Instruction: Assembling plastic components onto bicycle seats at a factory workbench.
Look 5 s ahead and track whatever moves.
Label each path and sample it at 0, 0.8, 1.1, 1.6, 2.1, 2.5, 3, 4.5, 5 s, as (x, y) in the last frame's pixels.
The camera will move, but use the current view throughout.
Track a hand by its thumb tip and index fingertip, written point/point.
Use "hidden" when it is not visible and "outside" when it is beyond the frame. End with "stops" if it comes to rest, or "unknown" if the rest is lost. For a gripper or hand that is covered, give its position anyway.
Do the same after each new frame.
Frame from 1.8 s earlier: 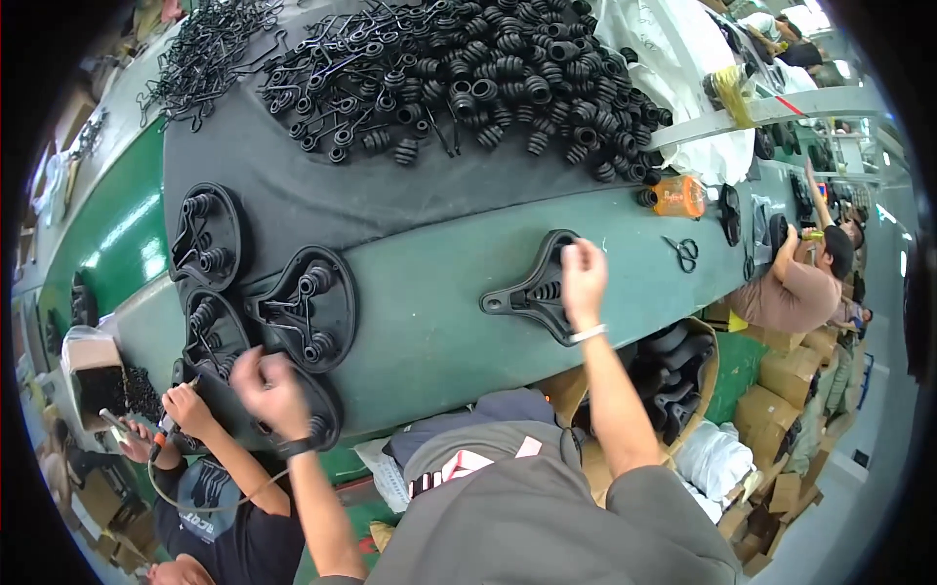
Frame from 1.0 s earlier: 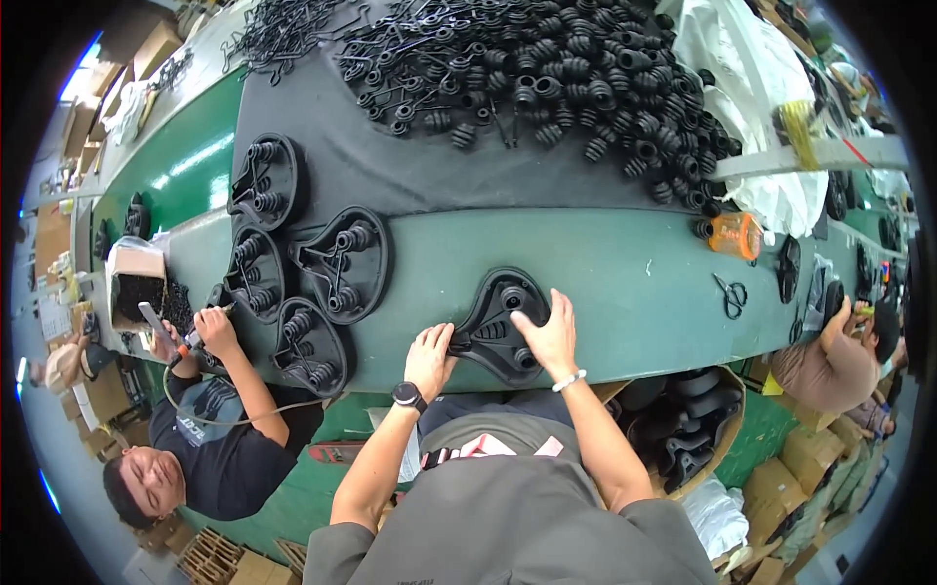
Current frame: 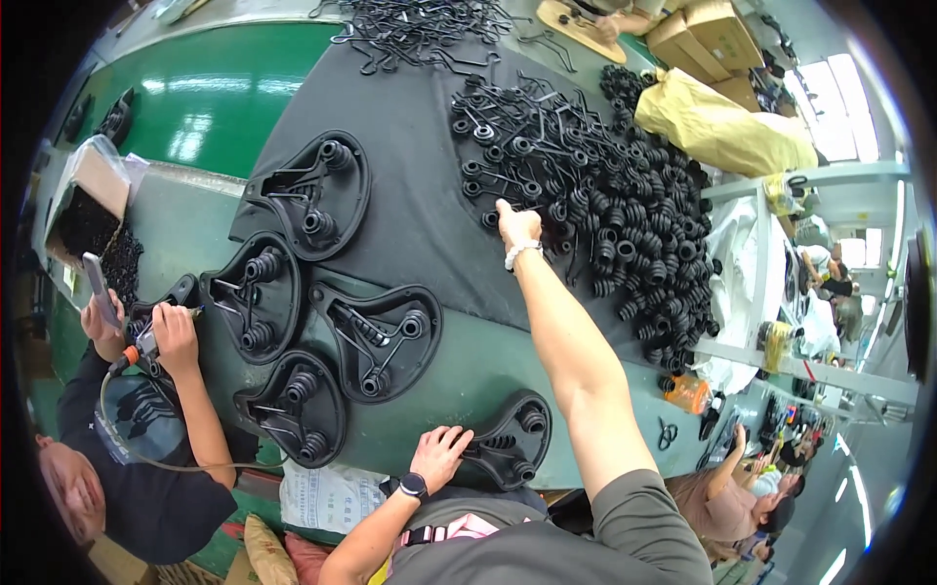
black bicycle seat: (508, 442) (508, 438) (502, 436) (501, 436) (521, 446) (515, 443) (514, 438) (507, 438) (437, 450)
black wire seat rail: (505, 216) (595, 398) (579, 405) (499, 441) (505, 450) (501, 445) (498, 442) hidden hidden
left hand: (460, 460)/(472, 432) (448, 455)/(462, 426) (441, 449)/(449, 416) (442, 448)/(451, 417) (486, 453)/(480, 410) (527, 418)/(517, 397) (524, 411)/(511, 394) (525, 422)/(494, 374) (458, 442)/(433, 392)
right hand: (498, 201)/(511, 219) (586, 424)/(596, 424) (577, 407)/(599, 394) (495, 451)/(499, 440) (508, 482)/(531, 450) (504, 473)/(517, 449) (491, 472)/(511, 448) (495, 462)/(526, 434) (429, 483)/(468, 455)

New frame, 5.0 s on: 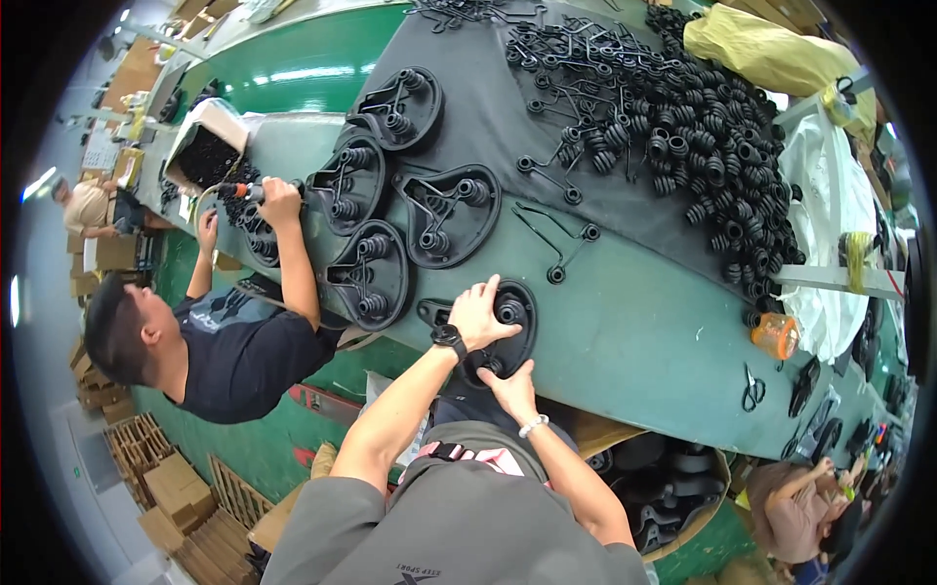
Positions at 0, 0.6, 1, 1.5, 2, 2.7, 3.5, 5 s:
black bicycle seat: (489, 329) (481, 310) (482, 321) stops
black bicycle seat: hidden hidden hidden hidden hidden (606, 458) (596, 457) (594, 367)
left hand: (514, 329)/(493, 274) (490, 304)/(479, 262) (529, 370)/(548, 346) (577, 460)/(585, 449) (553, 461)/(562, 448) (542, 472)/(562, 450) (579, 468)/(585, 458) (577, 347)/(568, 326)
right hand: (479, 371)/(529, 360) (447, 349)/(499, 345) (619, 474)/(610, 472) (650, 493)/(625, 486) (642, 493)/(630, 483) (587, 487)/(574, 486) (565, 458)/(574, 466) (720, 216)/(745, 207)

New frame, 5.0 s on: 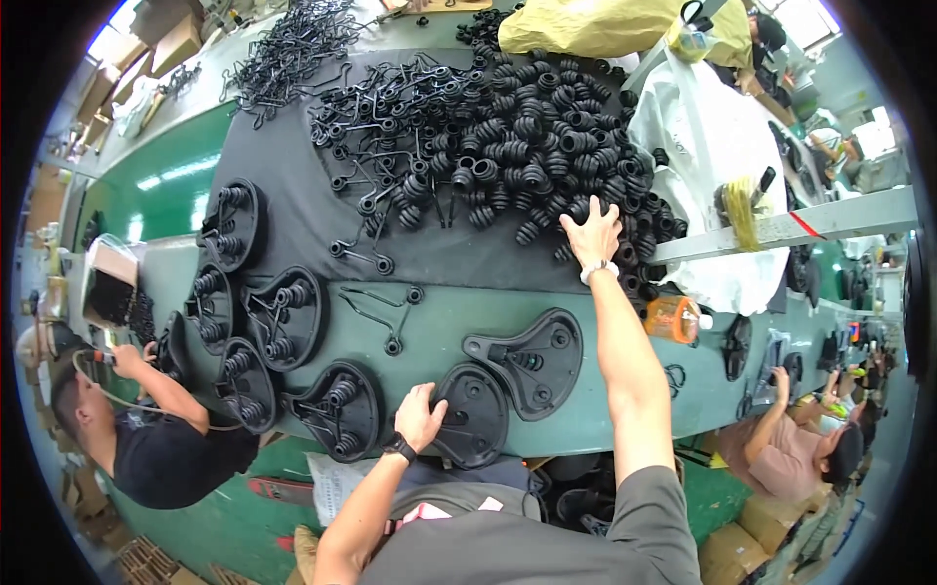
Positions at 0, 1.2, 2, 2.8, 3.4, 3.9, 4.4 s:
black ribbed plastic spring: hidden (453, 437) hidden hidden (484, 445) stops
black ribbed plastic spring: hidden (501, 397) (473, 391) stops
black ribbed plastic spring: hidden hidden hidden (512, 305) (478, 382) (509, 388) hidden
black ribbed plastic spring: hidden hidden hidden hidden (542, 366) (578, 370) (563, 339)
left hand: (443, 402)/(430, 384) (468, 442)/(450, 423) (496, 459)/(500, 434) (491, 407)/(469, 374) (494, 397)/(476, 367) (518, 403)/(508, 370) (545, 411)/(554, 387)
right hand: (565, 220)/(595, 198) (492, 411)/(500, 382) (485, 232)/(492, 197) (521, 302)/(512, 290) (551, 377)/(552, 351) (565, 367)/(573, 351) (565, 341)/(574, 326)

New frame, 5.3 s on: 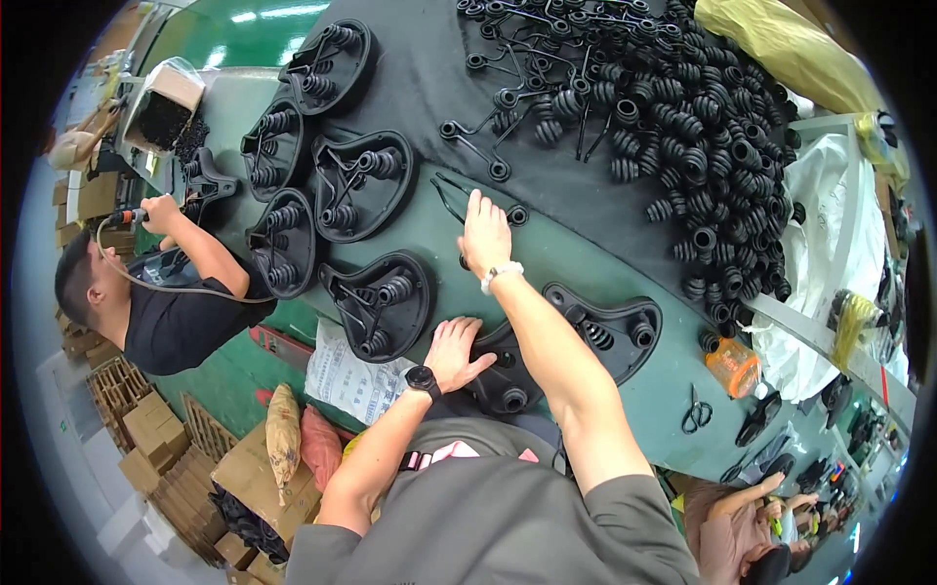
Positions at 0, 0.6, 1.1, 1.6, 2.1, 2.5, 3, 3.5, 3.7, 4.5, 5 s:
black bicycle seat: (501, 371) (514, 347) (518, 347) (515, 338) (508, 351) (507, 349) (505, 349) (502, 346) (508, 350) (518, 353) (356, 198)
black wire seat rail: (476, 216) (501, 369) (490, 364) (493, 361) (495, 368) (505, 361) (503, 360) (502, 357) (505, 357) (522, 357) (348, 208)
black ribbed plastic spring: (514, 398) hidden hidden hidden hidden (509, 393) (509, 391) (515, 389) (511, 391) (524, 404) (406, 311)
black ribbed plastic spring: (530, 340) (530, 340) (530, 340) (530, 340) (530, 340) (531, 335) (531, 333) (528, 326) (530, 330) (534, 319) (379, 150)
left hand: (488, 355)/(476, 321) (453, 350)/(467, 318) (452, 345)/(467, 315) (445, 347)/(459, 314) (463, 359)/(465, 309) (536, 341)/(530, 313) (532, 340)/(526, 313) (534, 327)/(523, 290) (538, 350)/(518, 288) (454, 392)/(472, 324) (348, 259)/(338, 221)
right hand: (464, 234)/(479, 193) (502, 376)/(504, 358) (487, 361)/(487, 347) (477, 360)/(481, 349) (487, 401)/(522, 372) (491, 398)/(524, 376) (489, 398)/(523, 379) (489, 400)/(528, 382) (495, 392)/(535, 368) (553, 407)/(557, 365) (376, 269)/(442, 225)

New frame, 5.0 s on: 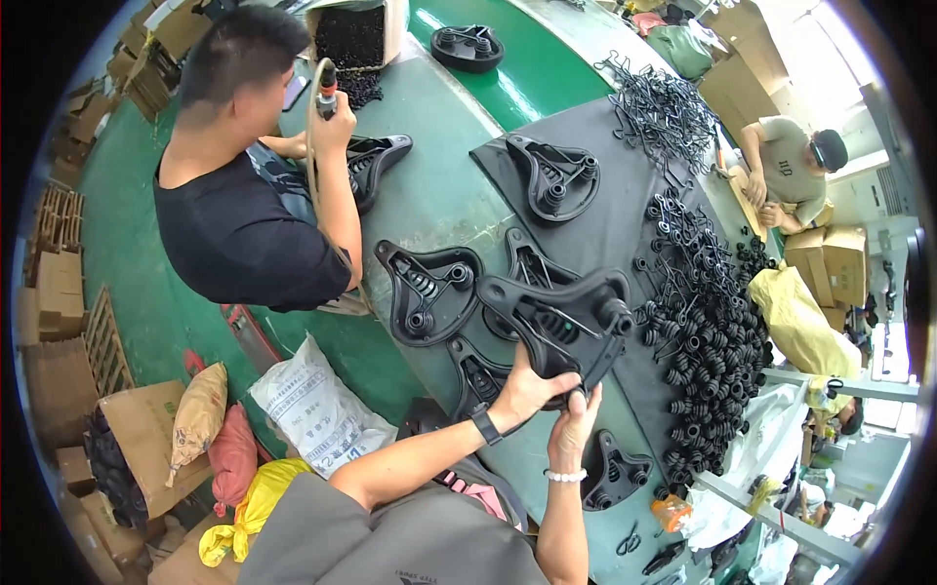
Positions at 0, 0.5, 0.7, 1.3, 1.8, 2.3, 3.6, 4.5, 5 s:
black bicycle seat: (564, 325) (519, 265) (488, 208) (433, 193) (448, 190) stops
black bicycle seat: (615, 472) (615, 472) (615, 472) (618, 476) (596, 446) (594, 451) (590, 460) (579, 456) (575, 452)
black wire seat rail: (568, 333) (518, 271) (481, 207) (430, 189) (444, 188) stops
black wire seat rail: (618, 322) (618, 322) (618, 322) (618, 322) (618, 322) (640, 386) (593, 464) (586, 462) (583, 461)
black ribbed plastic spring: (561, 424) (524, 314) (482, 243) (436, 221) (459, 217) stops
black ribbed plastic spring: (615, 316) (564, 243) (510, 177) (452, 170) (466, 165) stops
black ribbed plastic spring: (638, 475) (638, 475) (638, 475) (636, 478) (633, 439) hidden (620, 460) (615, 455) (612, 452)
left hand: (575, 379)/(548, 334) (521, 294)/(510, 274) (469, 214)/(476, 227) (421, 199)/(422, 211) (442, 223)/(430, 210) (558, 436)/(580, 413) (598, 467)/(613, 433) (608, 468)/(618, 425) (570, 464)/(560, 443)
right hand: (574, 392)/(595, 375) (515, 325)/(558, 318) (527, 343)/(556, 321) (586, 462)/(611, 445) (619, 327)/(644, 343) (624, 394)/(639, 397) (564, 490)/(583, 485) (558, 478)/(578, 482) (572, 480)/(587, 469)

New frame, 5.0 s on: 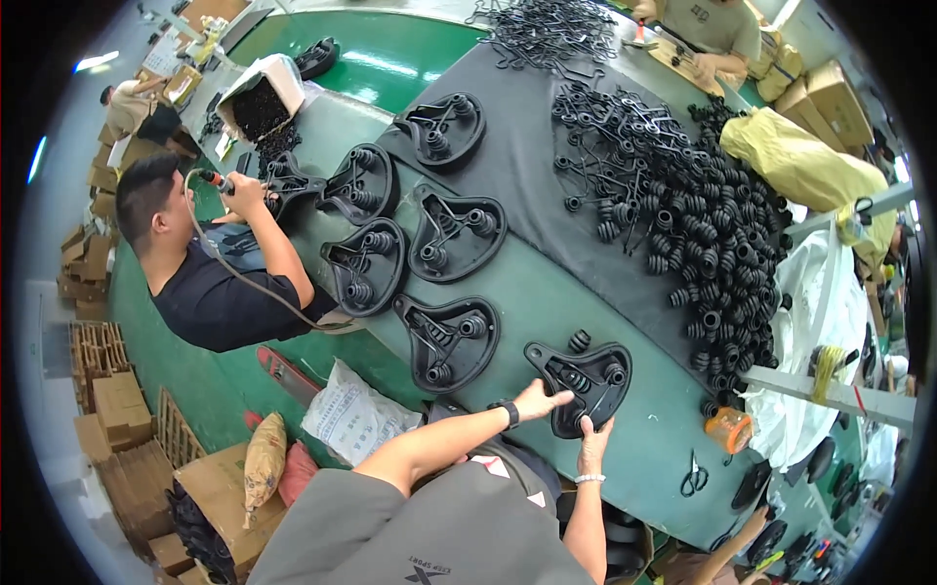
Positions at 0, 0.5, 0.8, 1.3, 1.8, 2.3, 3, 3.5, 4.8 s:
black bicycle seat: (584, 386) (589, 379) (597, 363) (564, 307) (485, 231) (365, 176) (390, 174) hidden hidden
black bicycle seat: hidden hidden hidden hidden hidden hidden outside outside (613, 498)
black bicycle seat: hidden hidden hidden hidden hidden hidden (548, 544) (548, 544) (527, 539)
black wire seat rail: (586, 392) (592, 385) (607, 369) (576, 317) (495, 246) (364, 181) hidden hidden hidden
black ribbed plastic spring: hidden hidden hidden (547, 356) (443, 261) (372, 197) hidden hidden hidden
black ribbed plastic spring: (615, 373) (613, 386) (626, 372) (591, 291) (498, 206) (365, 144) hidden hidden hidden
left hand: (571, 398)/(563, 380) (584, 403)/(554, 367) (588, 396)/(560, 354) (511, 338)/(497, 310) (466, 254)/(455, 238) (349, 172)/(352, 185) (371, 170)/(367, 169) (484, 489)/(495, 490) (533, 382)/(532, 380)
right hand: (582, 416)/(608, 403) (573, 417)/(589, 413) (583, 414)/(602, 402) (567, 351)/(568, 340) (455, 283)/(523, 265) (463, 329)/(476, 317) (519, 460)/(524, 460) (541, 563)/(522, 559) (519, 547)/(517, 537)

